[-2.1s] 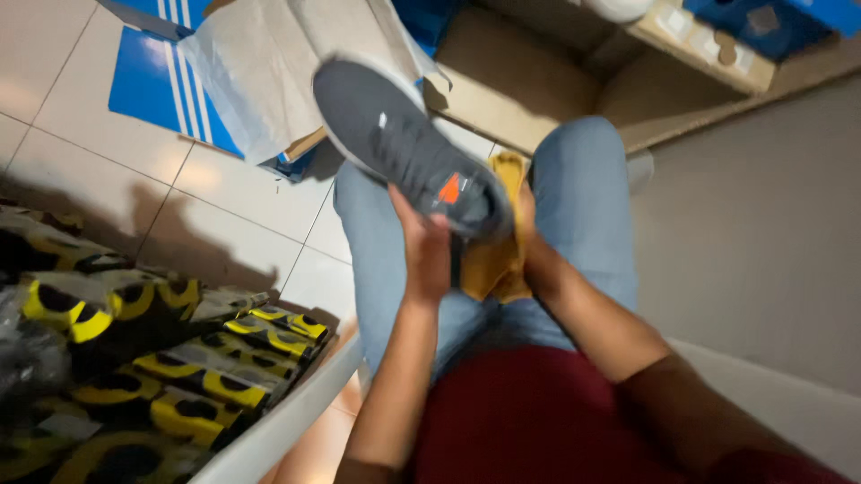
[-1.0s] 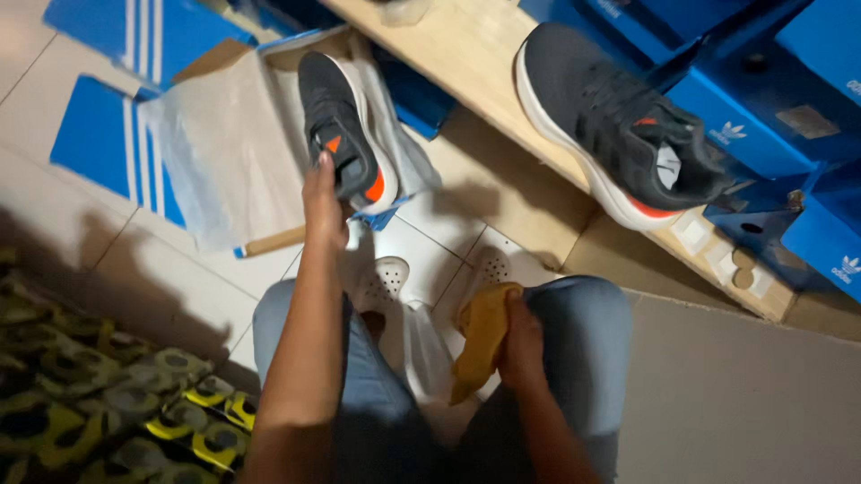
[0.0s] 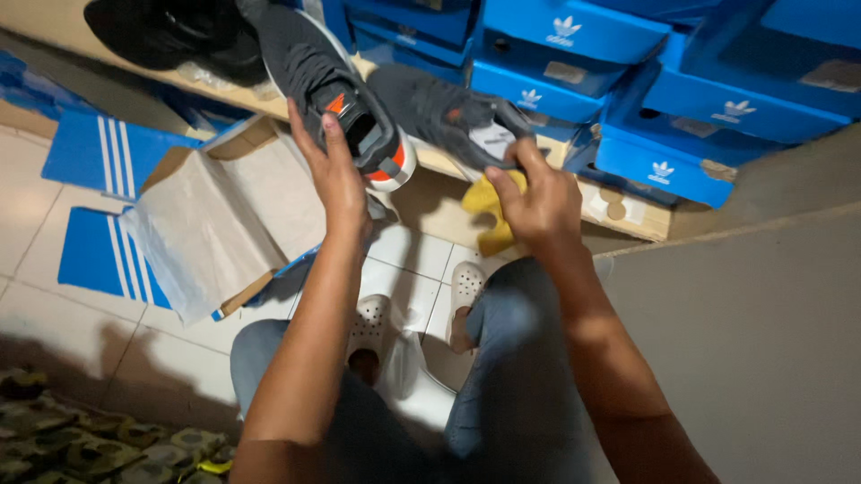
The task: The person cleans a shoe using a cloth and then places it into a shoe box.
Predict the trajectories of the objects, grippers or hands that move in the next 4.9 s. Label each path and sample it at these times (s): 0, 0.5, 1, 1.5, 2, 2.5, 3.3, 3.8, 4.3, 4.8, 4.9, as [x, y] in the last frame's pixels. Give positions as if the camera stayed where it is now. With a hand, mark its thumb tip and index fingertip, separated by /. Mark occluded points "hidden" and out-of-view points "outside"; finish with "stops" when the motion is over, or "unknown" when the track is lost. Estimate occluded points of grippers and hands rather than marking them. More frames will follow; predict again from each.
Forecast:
dark grey sneaker with orange heel: [330, 91] [362, 100] [387, 101] [395, 166] [395, 166] [395, 166] hidden hidden hidden hidden hidden
dark grey sneaker with orange heel: [448, 118] [546, 205] [559, 221] [510, 215] [512, 264] [531, 256] [544, 307] [531, 306] [562, 333] [555, 352] [542, 352]
yellow cloth: [490, 208] [599, 342] [609, 360] [555, 383] outside [600, 401] [581, 478] [565, 466] [550, 468] [548, 467] [606, 483]
left hand: [329, 123]/[292, 107] [371, 108]/[329, 110] [404, 120]/[326, 63] [531, 328]/[433, 240] [553, 358]/[532, 341] [565, 340]/[545, 330] [555, 365]/[525, 372] outside/[522, 467] [504, 477]/[526, 454] outside/[524, 451] outside/[516, 445]
right hand: [494, 185]/[510, 174] [641, 292]/[654, 305] [651, 323]/[666, 337] [598, 362]/[608, 364] [555, 425]/[586, 419] [622, 324]/[572, 323] [565, 429]/[572, 393] [523, 475]/[567, 433] [504, 460]/[572, 425] outside/[557, 469] outside/[622, 446]

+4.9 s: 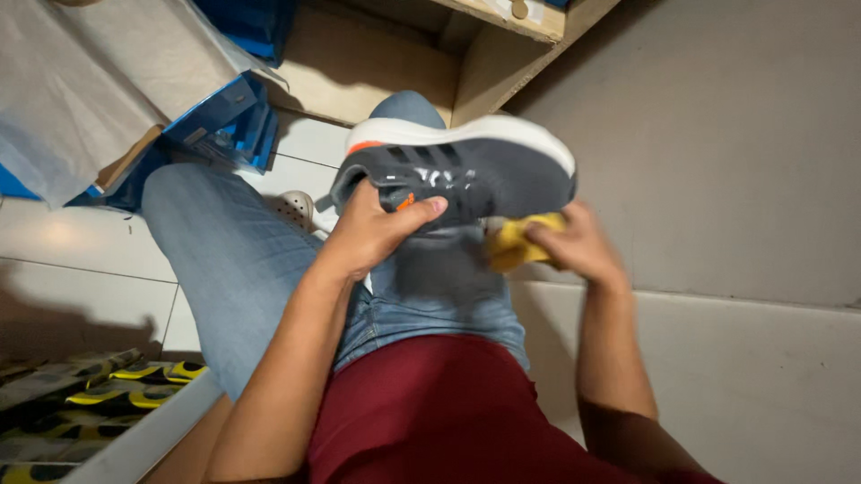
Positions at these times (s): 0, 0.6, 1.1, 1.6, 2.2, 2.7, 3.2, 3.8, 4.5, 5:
dark grey sneaker with orange heel: [457, 172] [469, 237] [456, 226] [457, 225] [456, 218] [454, 212] [475, 227] [427, 277] [429, 209] [446, 209]
yellow cloth: [518, 242] [538, 266] [532, 246] [524, 245] [521, 240] [514, 235] [534, 261] [523, 261] [510, 263] [515, 254]
left hand: [446, 216]/[437, 189] [475, 264]/[466, 269] [445, 286]/[447, 270] [436, 279]/[438, 275] [447, 224]/[467, 227] [439, 157]/[489, 203] [477, 280]/[471, 249] [423, 285]/[414, 306] [431, 208]/[424, 213] [461, 231]/[453, 215]
right hand: [524, 243]/[529, 209] [548, 233]/[540, 192] [534, 208]/[514, 173] [558, 177]/[509, 171] [552, 170]/[502, 169] [514, 177]/[504, 171] [562, 192]/[541, 195] [519, 231]/[518, 217] [518, 241]/[512, 217] [537, 211]/[520, 195]

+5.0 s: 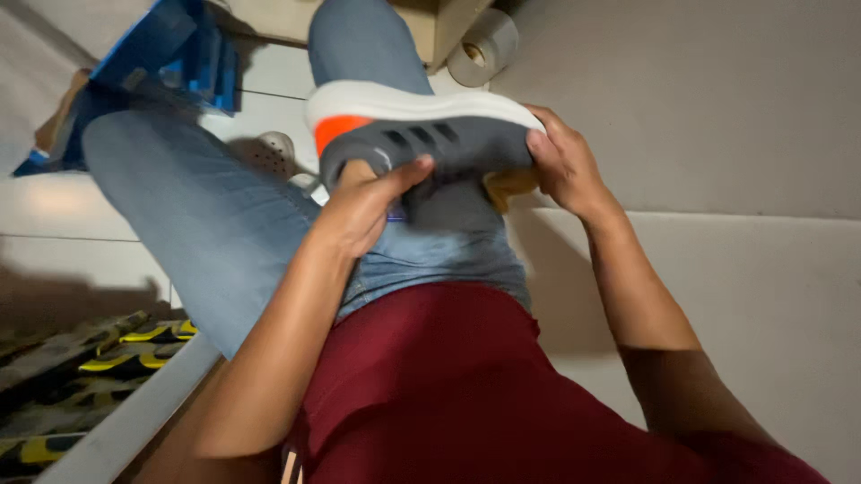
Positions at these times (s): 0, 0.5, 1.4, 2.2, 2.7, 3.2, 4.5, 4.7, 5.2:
dark grey sneaker with orange heel: [424, 141] [425, 134] [388, 64] [363, 77] [363, 68] [386, 78] [380, 73] [419, 99] [432, 107]
yellow cloth: [509, 186] [502, 172] [558, 145] [590, 107] [426, 58] [441, 71] [432, 78] outside outside
left hand: [442, 168]/[432, 148] [443, 153]/[441, 132] [334, 58]/[325, 98] [354, 86]/[320, 54] [387, 93]/[357, 47] [396, 81]/[366, 29] [400, 127]/[373, 67] [440, 153]/[404, 123] [456, 166]/[421, 147]
right hand: [532, 132]/[512, 113] [515, 133]/[512, 102] [580, 130]/[589, 103] [692, 126]/[701, 106] [440, 135]/[411, 92] [454, 136]/[426, 93] [437, 139]/[401, 92] [443, 34]/outside [476, 57]/outside

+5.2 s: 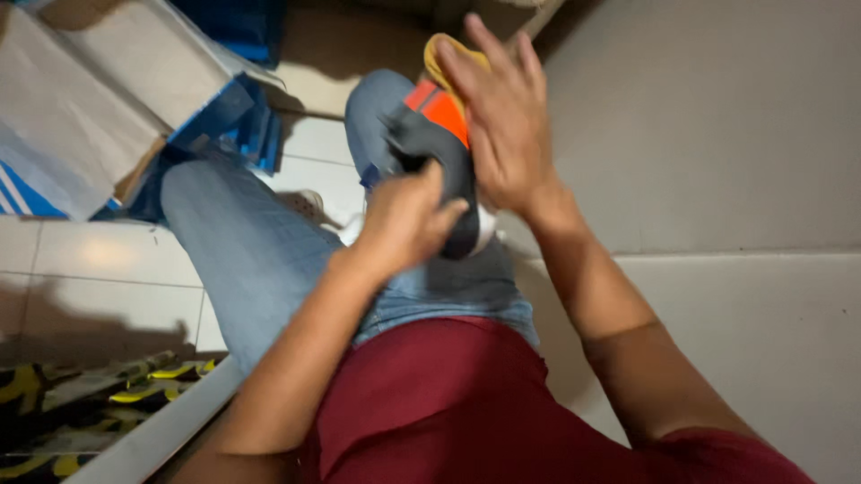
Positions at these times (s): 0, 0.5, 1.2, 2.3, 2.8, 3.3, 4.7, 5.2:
dark grey sneaker with orange heel: [441, 159] [435, 174] [385, 174] [400, 135] [399, 139] [407, 135] [384, 164] [390, 157]
yellow cloth: [448, 60] [523, 182] [453, 235] [445, 200] [426, 142] [427, 150] [467, 127] [447, 140]
left hand: [462, 207]/[432, 191] [425, 171]/[402, 207] [403, 198]/[405, 207] [443, 197]/[420, 208] [438, 194]/[414, 215] [439, 199]/[434, 193] [333, 194]/[367, 188] [344, 189]/[361, 193]
right hand: [469, 116]/[442, 64] [570, 185]/[549, 152] [465, 198]/[464, 185] [443, 168]/[430, 123] [417, 104]/[388, 74] [442, 174]/[417, 133] [412, 154]/[413, 159] [412, 204]/[383, 163]

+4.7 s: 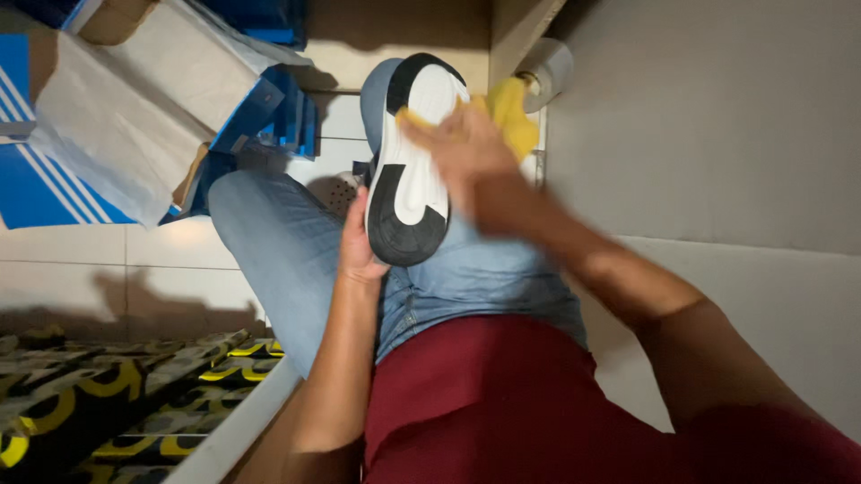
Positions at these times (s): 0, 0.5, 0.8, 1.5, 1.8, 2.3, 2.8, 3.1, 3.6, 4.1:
dark grey sneaker with orange heel: [414, 159] [420, 153] [430, 154] [425, 109] [375, 178] [364, 161] [365, 174] [362, 157] [354, 134] [340, 97]
yellow cloth: [500, 118] [478, 137] [480, 96] outside [371, 85] [442, 116] [368, 129] [372, 104] [406, 140] [361, 116]
left hand: [364, 197]/[399, 185] [375, 192]/[393, 194] [412, 214]/[408, 209] [491, 218]/[313, 99] [444, 243]/[362, 94] [374, 214]/[334, 95] [379, 197]/[351, 94] [374, 183]/[345, 84] [345, 161]/[323, 61] [270, 91]/[289, 26]
right hand: [441, 153]/[442, 160] [444, 210]/[409, 170] [491, 79]/[488, 80] [458, 86]/[448, 14] [377, 170]/[363, 164] [467, 122]/[473, 94] [376, 156]/[356, 141] [393, 138]/[352, 131] [405, 105]/[374, 84] [350, 121]/[334, 119]

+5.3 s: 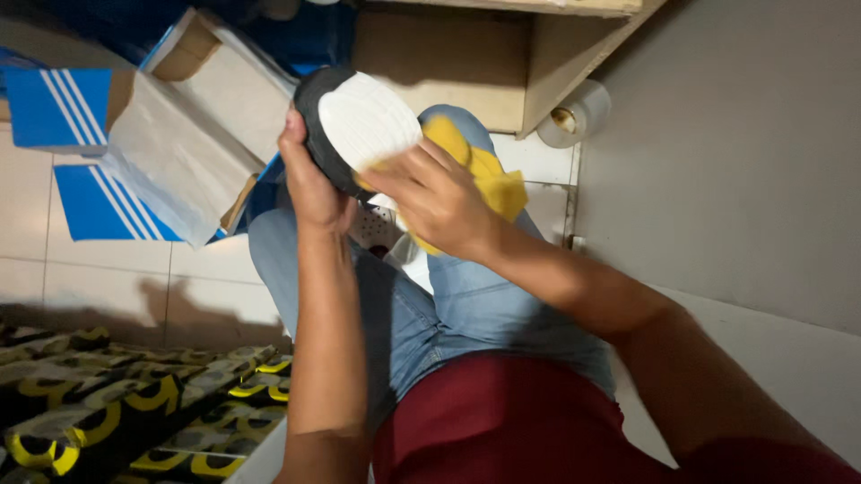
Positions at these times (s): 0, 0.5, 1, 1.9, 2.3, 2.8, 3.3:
dark grey sneaker with orange heel: [377, 141] [389, 148] [395, 143] [383, 143] [390, 136] [390, 143] [381, 149]
yellow cloth: [471, 175] [443, 161] [488, 128] [471, 139] [472, 136] [500, 147] [500, 147]
left hand: [288, 114]/[326, 93] [309, 110]/[328, 67] [314, 95]/[330, 66] [295, 88]/[317, 65] [309, 80]/[325, 76] [307, 97]/[326, 88] [282, 122]/[301, 105]
right hand: [384, 185]/[357, 179] [389, 78]/[380, 74] [439, 145]/[409, 117] [487, 186]/[431, 178] [483, 176]/[419, 162] [518, 208]/[453, 188] [500, 205]/[451, 174]

